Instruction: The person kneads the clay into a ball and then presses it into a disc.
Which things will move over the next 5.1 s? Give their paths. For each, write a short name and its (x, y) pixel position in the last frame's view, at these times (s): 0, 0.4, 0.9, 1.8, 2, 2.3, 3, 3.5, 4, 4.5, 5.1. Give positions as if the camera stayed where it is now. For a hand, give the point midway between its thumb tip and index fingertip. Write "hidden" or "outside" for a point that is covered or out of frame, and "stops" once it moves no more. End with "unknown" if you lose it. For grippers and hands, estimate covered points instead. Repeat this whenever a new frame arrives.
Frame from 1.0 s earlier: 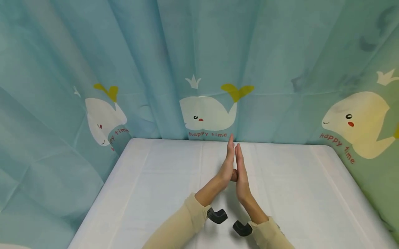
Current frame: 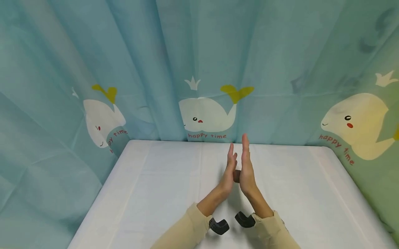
right hand: (245, 144) (242, 156) (245, 152) (242, 156) (249, 147) (244, 154) (242, 157) (247, 153) (251, 150) (251, 145) (251, 146)

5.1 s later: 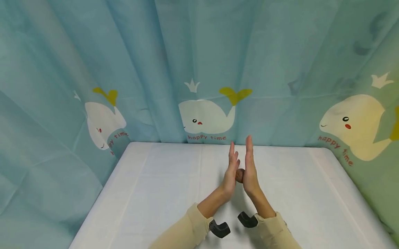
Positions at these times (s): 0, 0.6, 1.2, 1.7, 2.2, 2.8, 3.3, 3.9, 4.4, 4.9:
brown clay ball: (240, 176) (239, 180) (238, 181) (231, 182) (236, 181) (240, 177) (239, 180) (238, 180) (234, 182) (231, 183)
right hand: (250, 146) (249, 149) (248, 153) (240, 158) (244, 153) (250, 148) (245, 151) (244, 151) (240, 158) (238, 161)

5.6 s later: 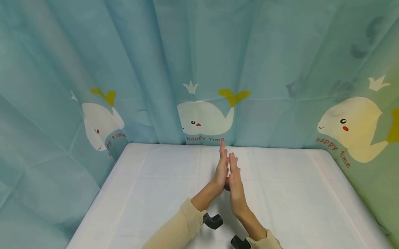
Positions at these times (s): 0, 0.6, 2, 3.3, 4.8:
right hand: (233, 163) (235, 162) (238, 160) (240, 162) (244, 151)

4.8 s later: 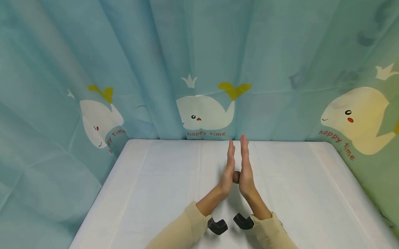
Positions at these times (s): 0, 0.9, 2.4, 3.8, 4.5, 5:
right hand: (245, 146) (243, 152) (243, 143) (241, 141) (239, 141) (236, 149)

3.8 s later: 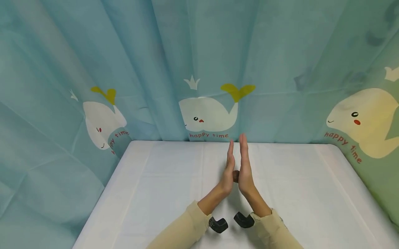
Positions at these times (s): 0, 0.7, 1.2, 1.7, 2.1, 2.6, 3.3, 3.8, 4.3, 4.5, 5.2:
right hand: (244, 143) (242, 144) (239, 152) (240, 153) (246, 147) (253, 145) (243, 152) (252, 146) (244, 145) (245, 148) (243, 149)

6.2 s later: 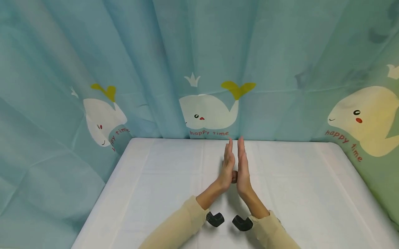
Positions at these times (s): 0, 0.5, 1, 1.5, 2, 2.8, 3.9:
right hand: (243, 145) (240, 151) (241, 146) (243, 142) (242, 147) (248, 139) (239, 149)

